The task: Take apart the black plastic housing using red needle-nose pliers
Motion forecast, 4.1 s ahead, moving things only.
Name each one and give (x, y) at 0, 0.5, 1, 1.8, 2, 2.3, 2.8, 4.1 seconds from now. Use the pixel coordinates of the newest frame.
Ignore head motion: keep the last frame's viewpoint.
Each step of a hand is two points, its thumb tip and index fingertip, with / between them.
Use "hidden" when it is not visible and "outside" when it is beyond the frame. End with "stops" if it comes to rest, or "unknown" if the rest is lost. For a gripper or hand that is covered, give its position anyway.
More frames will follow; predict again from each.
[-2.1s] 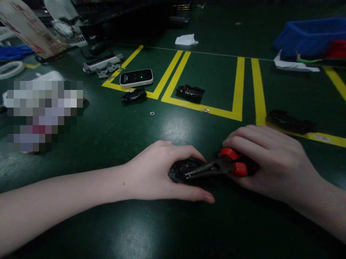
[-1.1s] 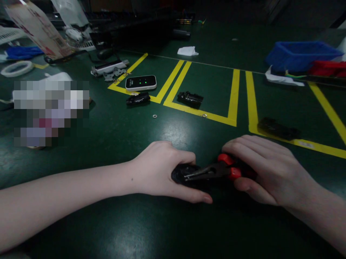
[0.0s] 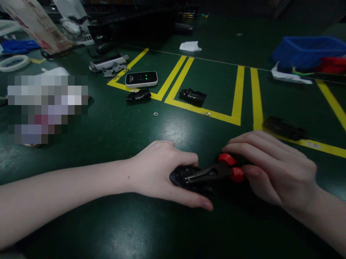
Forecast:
black plastic housing: (191, 180) (193, 180) (194, 181) (192, 182) (193, 182) (193, 182) (193, 186) (191, 187)
left hand: (214, 213)/(184, 179) (212, 211)/(184, 179) (213, 213)/(184, 178) (212, 216)/(183, 179) (212, 215)/(185, 180) (213, 215)/(183, 179) (213, 218)/(182, 181) (208, 222)/(180, 181)
right hand: (239, 168)/(226, 153) (240, 161)/(227, 151) (240, 161)/(229, 152) (237, 162)/(224, 154) (238, 161)/(227, 153) (236, 162)/(226, 153) (238, 157)/(225, 151) (238, 157)/(224, 152)

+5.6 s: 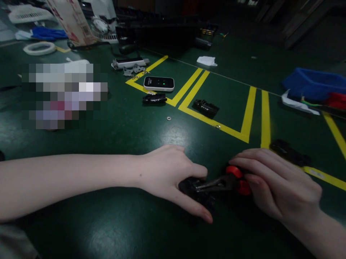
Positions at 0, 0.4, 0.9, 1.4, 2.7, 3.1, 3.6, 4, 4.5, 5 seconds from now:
black plastic housing: (197, 192) (197, 190) (198, 188) (198, 186) (198, 181) (197, 180) (198, 182) stops
left hand: (213, 223)/(189, 185) (213, 222)/(188, 183) (213, 219)/(190, 182) (213, 216)/(190, 183) (210, 208)/(203, 181) (208, 206)/(210, 180) (211, 214)/(214, 178) (211, 216)/(204, 182) (214, 215)/(204, 181) (215, 213)/(205, 182)

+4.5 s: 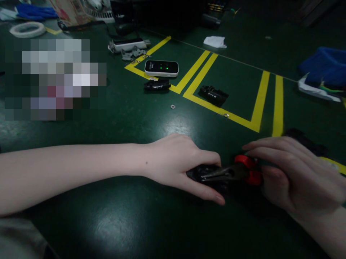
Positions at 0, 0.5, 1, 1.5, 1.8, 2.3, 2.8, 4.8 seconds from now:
left hand: (223, 206)/(211, 172) (224, 205)/(212, 173) (221, 205)/(211, 172) (221, 207)/(209, 174) (220, 207)/(209, 175) (220, 207)/(209, 175) (220, 207)/(208, 175) (218, 213)/(204, 175)
right hand: (256, 161)/(246, 156) (259, 164)/(246, 156) (256, 163)/(245, 155) (252, 171)/(244, 154) (254, 166)/(245, 153) (255, 162)/(245, 155) (261, 160)/(247, 153) unknown

